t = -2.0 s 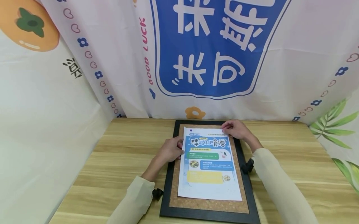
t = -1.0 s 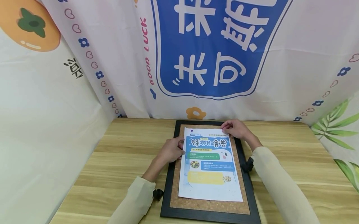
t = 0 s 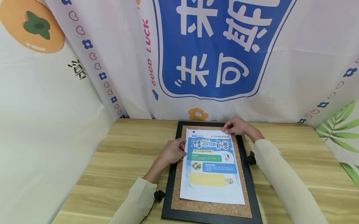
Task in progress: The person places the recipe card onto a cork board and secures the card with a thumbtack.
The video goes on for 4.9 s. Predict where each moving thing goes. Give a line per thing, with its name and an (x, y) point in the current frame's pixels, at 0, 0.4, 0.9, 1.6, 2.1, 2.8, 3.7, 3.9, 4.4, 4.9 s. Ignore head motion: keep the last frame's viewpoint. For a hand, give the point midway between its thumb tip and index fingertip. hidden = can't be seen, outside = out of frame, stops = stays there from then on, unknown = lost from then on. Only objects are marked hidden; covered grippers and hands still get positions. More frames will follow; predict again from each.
right hand: (219, 131) (219, 131) (219, 131) (219, 131) (220, 132) (225, 140) (245, 152) (250, 156) (259, 162) (265, 166)

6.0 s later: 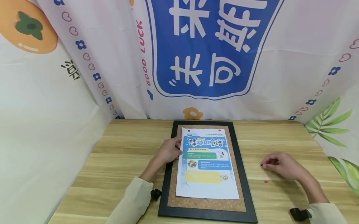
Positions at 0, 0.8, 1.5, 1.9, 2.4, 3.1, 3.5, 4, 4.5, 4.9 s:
black thumbtack: (261, 166) (244, 160) (230, 157) (222, 158) (217, 159) (205, 165) (200, 169) (192, 175) (185, 183) (185, 185)
right hand: (257, 165) (239, 159) (226, 158) (217, 158) (213, 159) (201, 165) (195, 169) (187, 174) (180, 182) (181, 184)

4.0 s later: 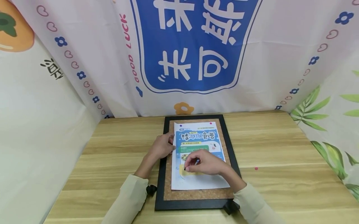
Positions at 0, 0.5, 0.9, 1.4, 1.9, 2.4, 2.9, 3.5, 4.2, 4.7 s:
black thumbtack: (185, 169) (178, 177) (179, 179) (180, 180) (180, 182) hidden hidden hidden hidden hidden
right hand: (181, 169) (174, 177) (175, 179) stops

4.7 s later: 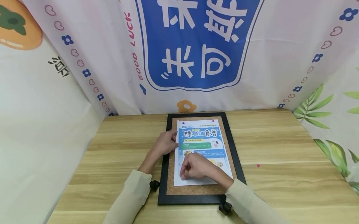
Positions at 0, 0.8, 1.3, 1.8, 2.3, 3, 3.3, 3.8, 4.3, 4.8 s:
right hand: (177, 177) (177, 177) (176, 176) (176, 176) (176, 176) (192, 172) (201, 171) (216, 168) (227, 165) (244, 160)

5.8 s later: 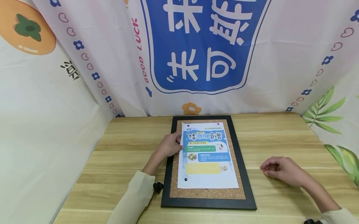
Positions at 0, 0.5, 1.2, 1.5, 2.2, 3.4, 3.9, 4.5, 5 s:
pink thumbtack: (264, 170) (262, 170) (249, 166) (239, 162) (225, 165) (222, 175) (223, 178) stops
right hand: (257, 171) (255, 171) (243, 166) (233, 162) (220, 166) (215, 173) (217, 175) stops

